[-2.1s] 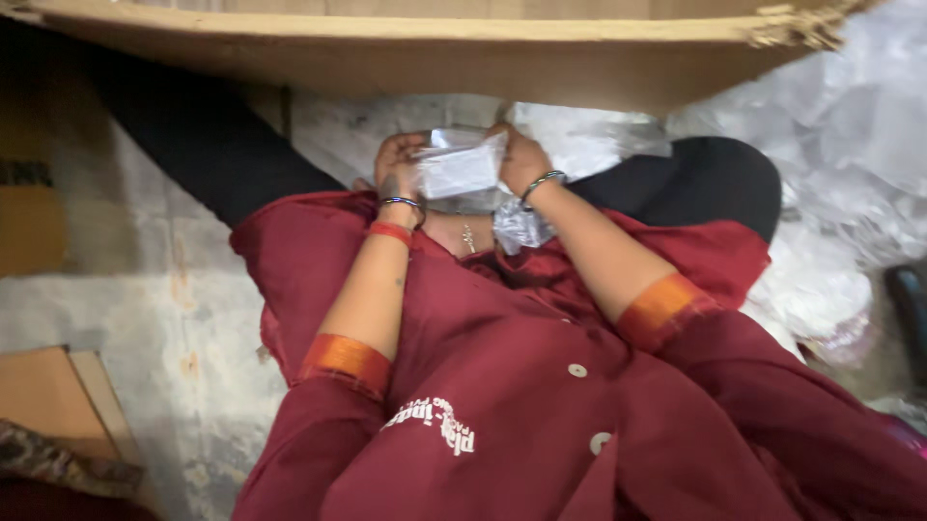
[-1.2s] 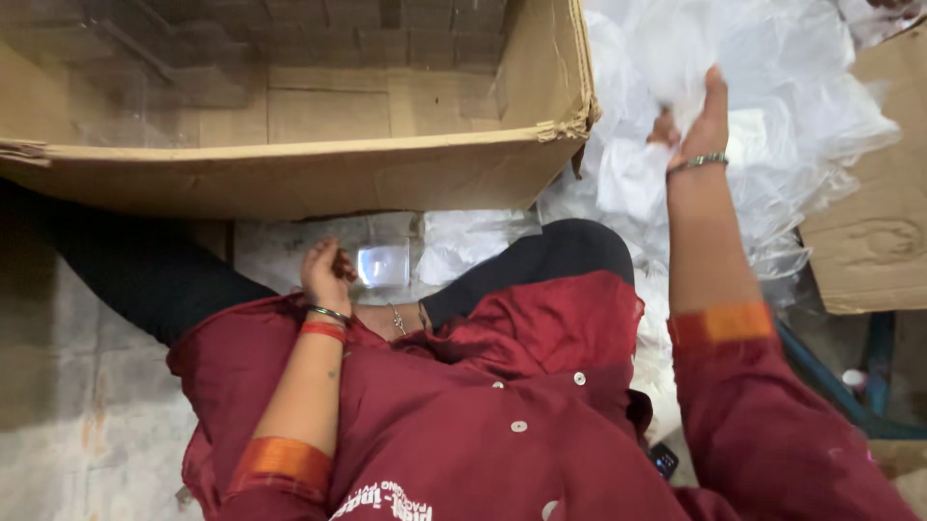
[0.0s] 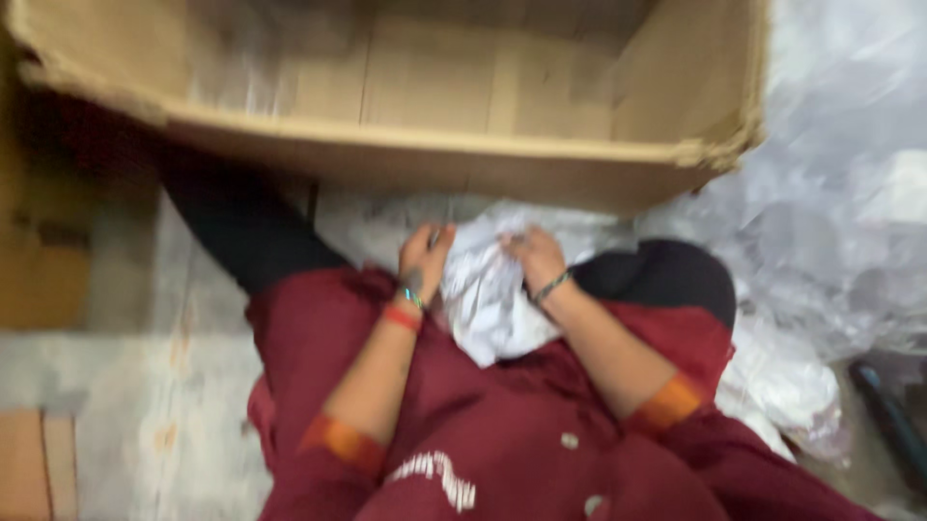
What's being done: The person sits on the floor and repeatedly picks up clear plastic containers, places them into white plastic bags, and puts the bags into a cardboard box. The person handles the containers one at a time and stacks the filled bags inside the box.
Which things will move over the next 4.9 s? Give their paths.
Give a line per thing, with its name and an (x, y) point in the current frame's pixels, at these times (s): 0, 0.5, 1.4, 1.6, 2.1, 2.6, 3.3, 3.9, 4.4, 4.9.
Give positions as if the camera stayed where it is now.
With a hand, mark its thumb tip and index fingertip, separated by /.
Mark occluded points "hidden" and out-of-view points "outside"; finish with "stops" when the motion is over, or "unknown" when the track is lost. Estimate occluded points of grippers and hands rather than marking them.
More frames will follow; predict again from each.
thin translucent plastic bag: (490, 294) (494, 289) (510, 295) (514, 289) (474, 266) (501, 258) (469, 270) (470, 267) (595, 265) (885, 44)
clear plastic container: hidden hidden hidden hidden hidden hidden (467, 235) (468, 246) (588, 215) (896, 34)
left hand: (453, 228)/(445, 231) (484, 264)/(477, 232) (465, 233)/(460, 234) (466, 230)/(469, 235) (419, 206)/(429, 214) (439, 209)/(452, 230) (435, 207)/(426, 190) (441, 204)/(434, 194) (440, 204)/(455, 208) (434, 188)/(429, 187)
right hand: (505, 244)/(503, 241) (520, 220)/(513, 222) (498, 230)/(492, 238) (522, 219)/(496, 238) (498, 227)/(475, 229) (523, 222)/(503, 223) (491, 235)/(502, 222) (482, 239)/(466, 213) (635, 246)/(606, 239) outside

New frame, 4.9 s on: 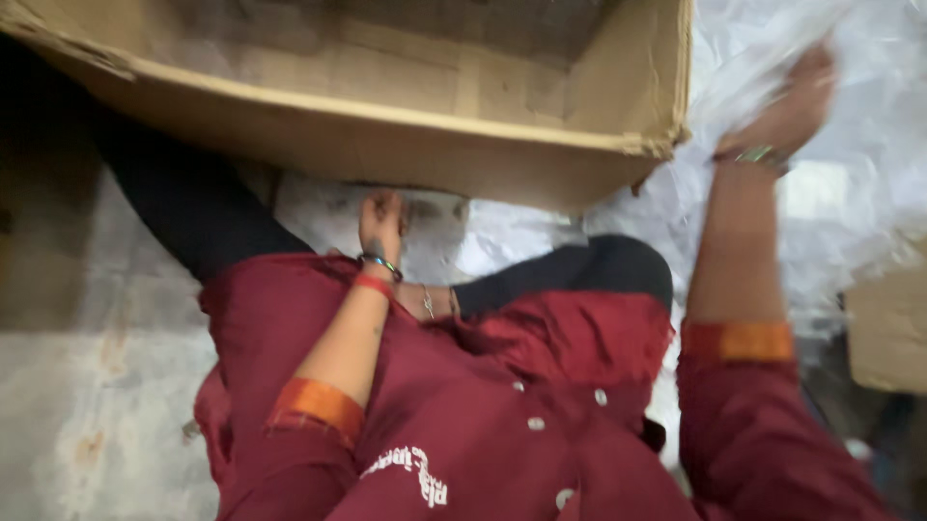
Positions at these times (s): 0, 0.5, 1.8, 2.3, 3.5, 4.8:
thin translucent plastic bag: hidden (446, 301) (405, 282) (449, 288) (426, 292) (471, 279)
stack of clear plastic containers: hidden (202, 76) (202, 76) (202, 76) (318, 54) (416, 206)
left hand: (398, 181)/(392, 181) (322, 132)/(301, 114) (386, 290)/(377, 257) (161, 7)/(162, 23) (332, 54)/outside (188, 80)/(151, 63)
right hand: (790, 47)/(787, 35) (426, 286)/(420, 274) (426, 252)/(423, 243) (448, 256)/(438, 243) (413, 277)/(407, 277) (465, 263)/(465, 261)

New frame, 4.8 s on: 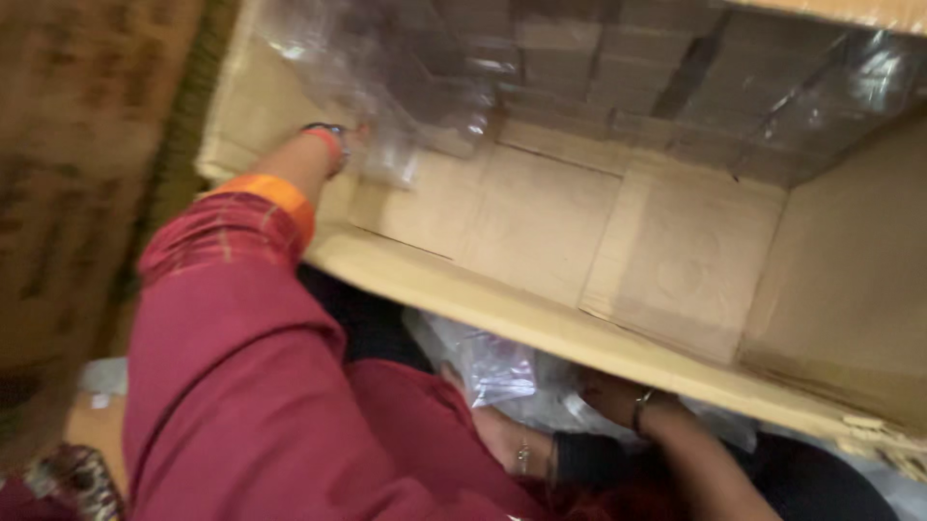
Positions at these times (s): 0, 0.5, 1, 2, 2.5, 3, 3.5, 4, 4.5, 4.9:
thin translucent plastic bag: (587, 410) (587, 411) (587, 412) (542, 398) (536, 418) (534, 420) (531, 421) (552, 464) outside outside
stack of clear plastic containers: (384, 152) (415, 177) (430, 220) (487, 394) stops
stack of clear plastic containers: hidden hidden hidden (567, 165) (519, 181) (418, 131) (448, 131) (533, 172) (549, 242) outside
clear plastic container: hidden hidden hidden hidden hidden hidden hidden hidden (586, 156) outside
left hand: (363, 166)/(342, 149) (425, 194)/(379, 153) unknown
right hand: (583, 390)/(586, 383) (573, 399)/(577, 372) (571, 395)/(577, 381) (553, 382)/(559, 364) (551, 394)/(553, 380) (543, 406)/(552, 394) (552, 389)/(549, 370) (556, 391)/(558, 358) (554, 377)/(554, 355) outside/(614, 503)

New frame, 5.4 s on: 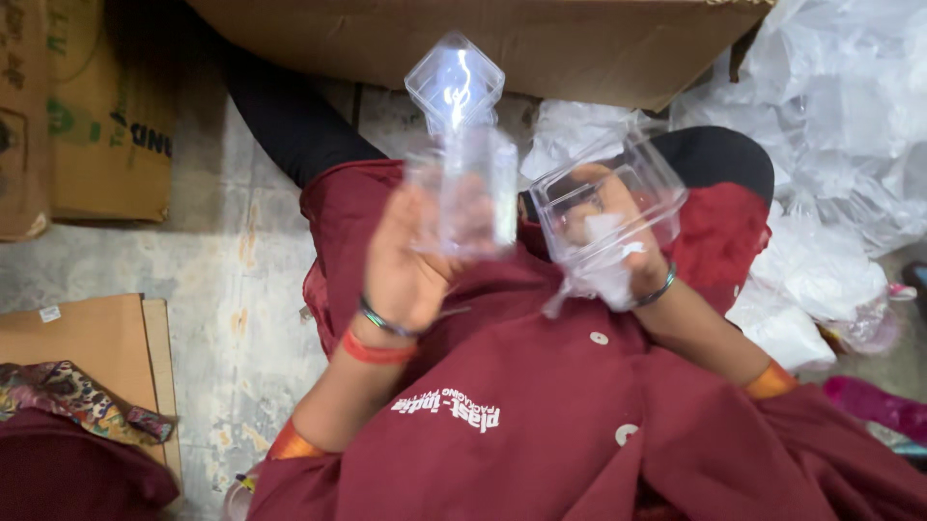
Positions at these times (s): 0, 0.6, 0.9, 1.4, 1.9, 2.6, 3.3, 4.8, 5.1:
thin translucent plastic bag: (597, 268) (578, 264) (578, 280) (600, 288) (595, 284) (567, 251) (557, 104) (501, 180) (480, 99)
stack of clear plastic containers: (463, 195) (457, 61) stops
clear plastic container: (608, 200) (551, 221) (557, 241) (561, 256) (561, 257) (549, 186) (452, 41) (452, 41) (442, 59)
left hand: (406, 191)/(436, 166) (497, 130)/(463, 65) (538, 270)/(510, 171) (535, 282)/(474, 134) (564, 298)/(520, 153) (520, 205)/(479, 137) (442, 68)/(389, 42) (382, 121)/(400, 147) (411, 108)/(398, 115)
right hand: (627, 269)/(576, 175) (586, 255)/(541, 173) (590, 276)/(561, 177) (615, 292)/(576, 190) (605, 291)/(559, 206) (539, 241)/(561, 174) (567, 51)/(551, 25) (544, 141)/(559, 138) outside

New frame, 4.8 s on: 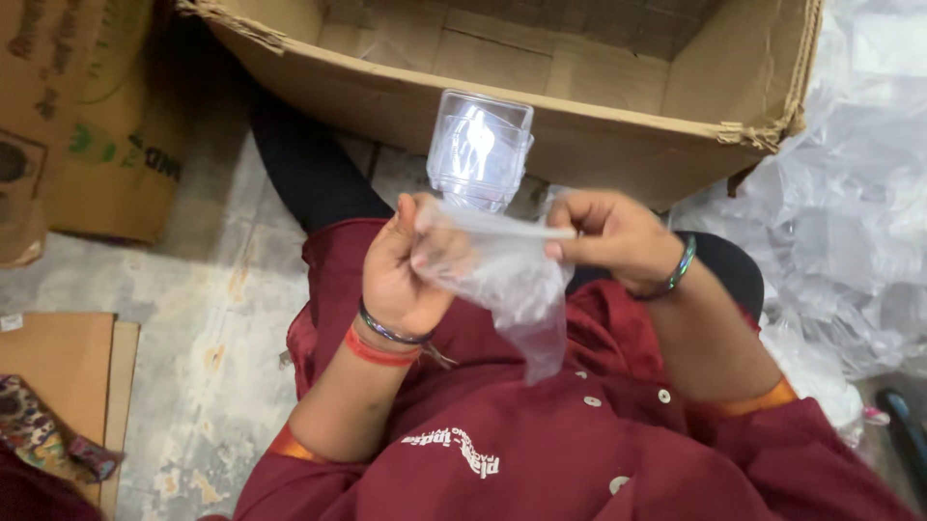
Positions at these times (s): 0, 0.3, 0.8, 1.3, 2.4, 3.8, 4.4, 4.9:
thin translucent plastic bag: (507, 275) (495, 188) (580, 315) (604, 345) hidden hidden hidden hidden
clear plastic container: (481, 142) (466, 153) (609, 256) (629, 331) hidden hidden hidden hidden
stack of white plastic bags: (592, 228) (592, 228) (592, 228) (592, 228) (580, 240) (578, 245) (573, 236) (581, 270)
left hand: (401, 206)/(415, 233) (427, 182)/(414, 188) (533, 241)/(528, 184) (600, 262)/(598, 259) (564, 219)/(555, 201) (559, 225)/(558, 207) (558, 241)/(564, 225) (569, 293)/(584, 281)
right hand: (553, 240)/(567, 239) (471, 97)/(466, 75) (658, 277)/(655, 269) (649, 356)/(630, 280) (627, 197)/(611, 184) (628, 195)/(615, 191) (605, 210)/(593, 199) (577, 262)/(563, 259)

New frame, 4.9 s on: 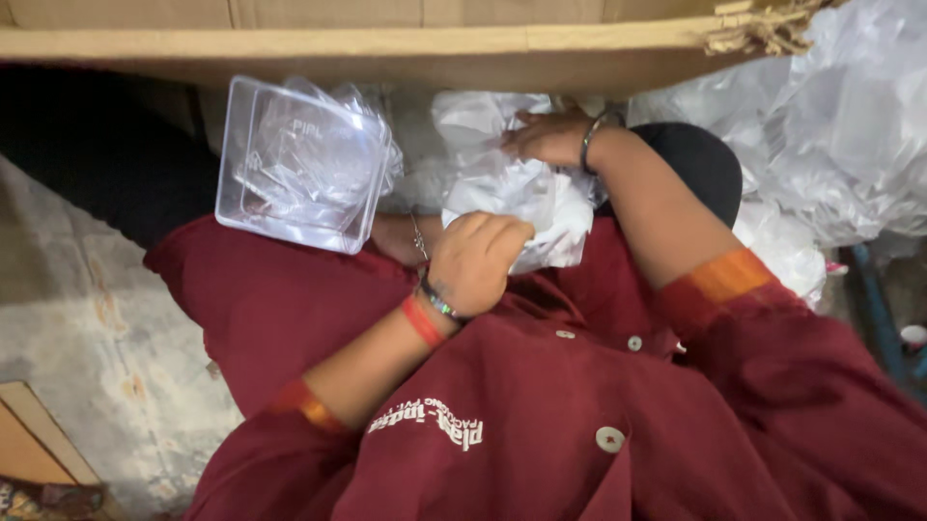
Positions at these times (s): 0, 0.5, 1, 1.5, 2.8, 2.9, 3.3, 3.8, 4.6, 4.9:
stack of white plastic bags: (519, 210) (484, 354) (345, 422) (654, 293) (653, 176) (682, 190) (654, 220) (586, 230) (546, 372) (553, 366)
crumpled bunch of white plastic bags: (485, 123) (485, 111) (497, 159) (497, 159) (501, 120) (504, 116) (519, 154) (490, 195) stops
left hand: (507, 247)/(523, 229) (435, 372)/(440, 358) (293, 471)/(276, 452) (646, 409)/(658, 402) (523, 166)/(518, 114) (510, 150)/(515, 111) (510, 167)/(500, 168) (525, 306)/(514, 256) (492, 392)/(519, 361) (497, 383)/(526, 374)
right hand: (520, 156)/(504, 150) (513, 148)/(499, 120) (624, 267)/(585, 268) (714, 256)/(682, 234) (767, 129)/(778, 103) (802, 162)/(821, 136) (766, 166)/(765, 158) (659, 211)/(650, 180) (539, 374)/(533, 375) (573, 366)/(567, 356)

